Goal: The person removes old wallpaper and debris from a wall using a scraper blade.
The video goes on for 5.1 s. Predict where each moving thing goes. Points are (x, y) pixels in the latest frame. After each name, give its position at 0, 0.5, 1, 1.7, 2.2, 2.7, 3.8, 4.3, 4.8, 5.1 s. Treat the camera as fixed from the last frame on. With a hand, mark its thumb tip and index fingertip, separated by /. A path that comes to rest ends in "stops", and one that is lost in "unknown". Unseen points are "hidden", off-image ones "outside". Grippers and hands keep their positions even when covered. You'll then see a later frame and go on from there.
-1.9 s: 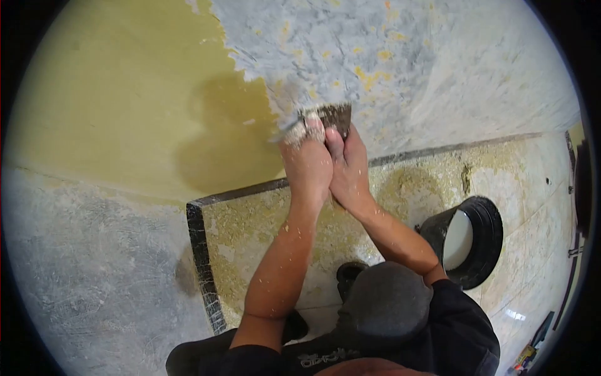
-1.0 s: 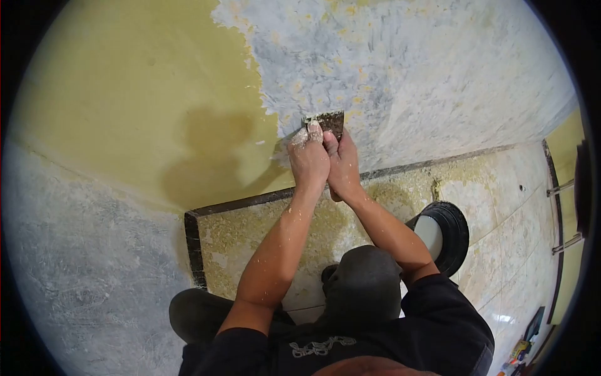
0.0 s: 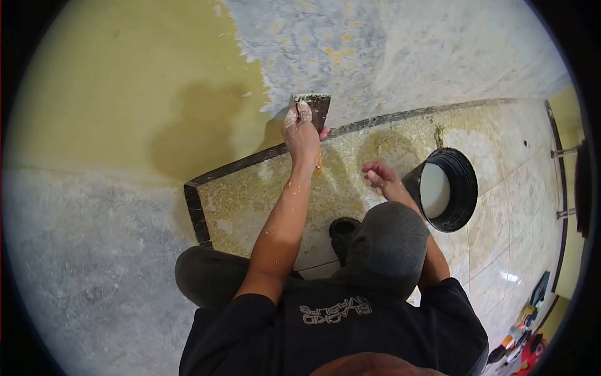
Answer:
metal scraper with orange handle: (316, 120) (319, 109) (320, 107) (325, 106) (340, 97) (352, 83) (437, 199) (430, 198) (427, 202) (438, 194)
left hand: (303, 104)/(312, 109) (297, 93)/(311, 99) (298, 98)/(312, 104) (308, 97)/(318, 100) (322, 86)/(330, 93) (334, 68)/(346, 76) (433, 221)/(425, 203) (423, 204)/(418, 198) (426, 165)/(432, 163) (444, 183)/(442, 178)
right hand: (368, 174)/(365, 168) (355, 164)/(353, 158) (322, 127)/(321, 116) (325, 117)/(329, 112) (337, 109)/(337, 110) (348, 97)/(345, 100) (433, 194)/(434, 188) (435, 198)/(435, 198) (435, 200)/(436, 202) (451, 199)/(450, 197)

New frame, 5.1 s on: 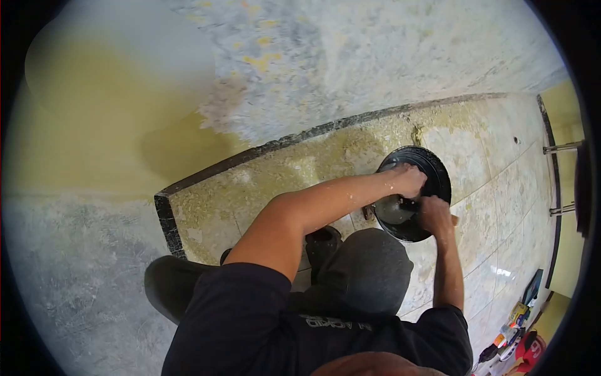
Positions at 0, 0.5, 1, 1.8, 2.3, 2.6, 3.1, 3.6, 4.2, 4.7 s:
metal scraper with orange handle: (409, 203) (425, 189) (141, 28) (282, 86) (287, 80) (282, 69) (288, 85) (287, 84) (281, 86) (298, 85)
left hand: (417, 192)/(415, 185) (408, 179)/(414, 175) (318, 66)/(359, 63) (268, 108)/(257, 79) (279, 115)/(264, 82) (272, 106)/(257, 68) (305, 128)/(268, 89) (305, 122)/(266, 91) (291, 115)/(263, 88) (289, 66)/(296, 90)
right hand: (424, 209)/(424, 206) (430, 202)/(434, 201) (118, 39)/(158, 23) (275, 78)/(268, 82) (278, 76)/(278, 81) (271, 64)/(272, 70) (281, 80)/(283, 88) (280, 80)/(280, 88) (286, 78)/(281, 81) (297, 76)/(294, 76)

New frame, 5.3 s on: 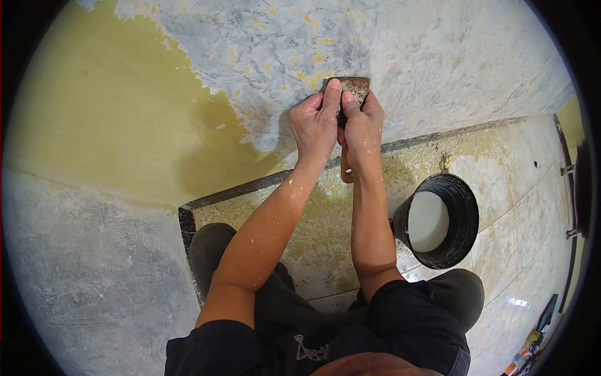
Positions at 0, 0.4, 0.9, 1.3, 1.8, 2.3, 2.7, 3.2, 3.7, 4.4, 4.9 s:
metal scraper with orange handle: (347, 101) (347, 94) (350, 103) (351, 97) (351, 100) (344, 101) (342, 103) (339, 97) (335, 108) (326, 85) (328, 96)
left hand: (337, 81)/(342, 108) (331, 78)/(338, 98) (338, 84)/(343, 102) (339, 82)/(344, 98) (343, 85)/(348, 104) (332, 86)/(340, 107) (329, 88)/(336, 107) (323, 82)/(329, 102) (321, 96)/(330, 117) (305, 71)/(319, 85) (308, 82)/(319, 97)
right hand: (348, 91)/(344, 86) (345, 89)/(340, 85) (349, 94)/(345, 91) (348, 92)/(345, 89) (346, 97)/(343, 94) (339, 98)/(336, 95) (341, 97)/(339, 94) (336, 94)/(335, 90) (329, 102)/(327, 104) (321, 73)/(320, 80) (322, 84)/(324, 90)

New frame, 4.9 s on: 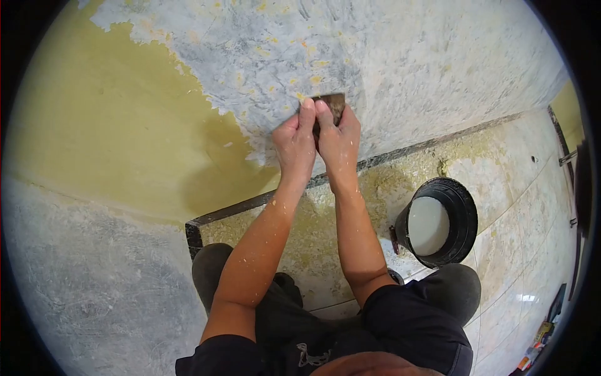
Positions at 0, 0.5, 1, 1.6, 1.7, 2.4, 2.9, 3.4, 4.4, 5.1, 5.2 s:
metal scraper with orange handle: (326, 113) (325, 115) (325, 107) (326, 113) (321, 106) (309, 117) (301, 103) (336, 96) (351, 83) (351, 83) (349, 77)
left hand: (307, 101)/(317, 114) (308, 103)/(317, 115) (307, 97)/(317, 111) (308, 102)/(318, 114) (303, 98)/(315, 109) (292, 110)/(302, 126) (279, 94)/(295, 110) (327, 78)/(324, 98) (338, 65)/(341, 85) (335, 68)/(342, 89) (334, 63)/(340, 84)
right hand: (319, 102)/(322, 107) (321, 104)/(321, 110) (322, 99)/(321, 101) (321, 103)/(323, 107) (318, 99)/(319, 103) (306, 111)/(307, 112) (296, 95)/(298, 100) (341, 85)/(332, 87) (349, 71)/(345, 77) (350, 75)/(350, 82) (347, 67)/(349, 75)

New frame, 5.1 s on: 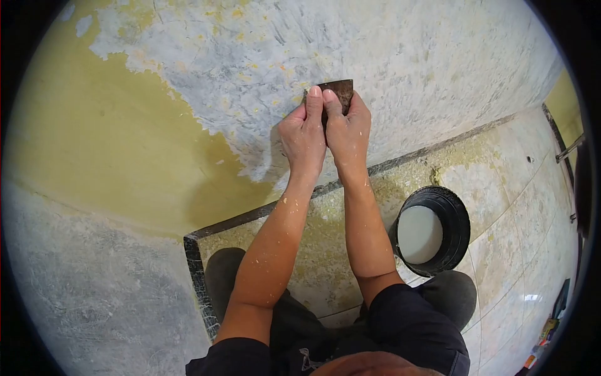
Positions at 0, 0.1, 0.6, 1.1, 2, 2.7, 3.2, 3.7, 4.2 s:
metal scraper with orange handle: (332, 101) (328, 95) (322, 89) (331, 104) (427, 240) (417, 239) (420, 237) (423, 244) (423, 244)
left hand: (315, 88)/(324, 106) (313, 83)/(322, 102) (305, 80)/(318, 98) (280, 90)/(301, 100) (339, 224)/(344, 206) (369, 205)/(365, 194) (393, 226)/(394, 213) (391, 225)/(394, 218) (397, 227)/(401, 226)
right hand: (329, 93)/(330, 99) (326, 86)/(329, 93) (323, 87)/(327, 92) (325, 93)/(330, 99) (422, 247)/(424, 245) (422, 240)/(414, 238) (412, 221)/(413, 229) (424, 240)/(426, 235) (423, 235)/(423, 227)

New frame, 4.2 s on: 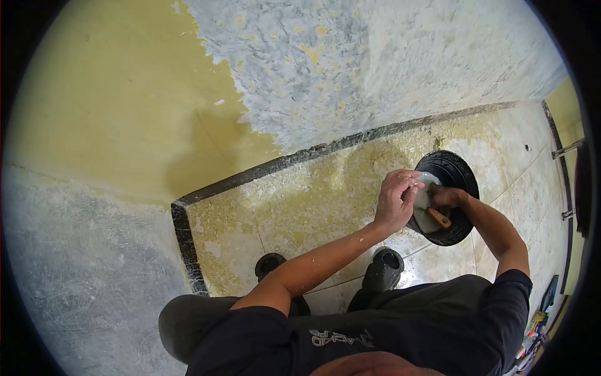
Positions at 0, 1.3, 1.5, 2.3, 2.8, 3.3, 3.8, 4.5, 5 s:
dark gray cloth: hidden (457, 189) (457, 201) (474, 195) hidden hidden (255, 3) (340, 108) (298, 151)
left hand: (415, 188)/(419, 186) (457, 165)/(467, 172) (444, 167)/(450, 173) (482, 206)/(471, 192) (414, 161)/(413, 149) (376, 248)/(385, 233) (360, 268)/(368, 250) (352, 271)/(355, 261) (305, 264)/(306, 259)
right hand: (429, 203)/(429, 196) (450, 189)/(452, 155) (456, 199)/(453, 167) (476, 201)/(476, 185) unknown

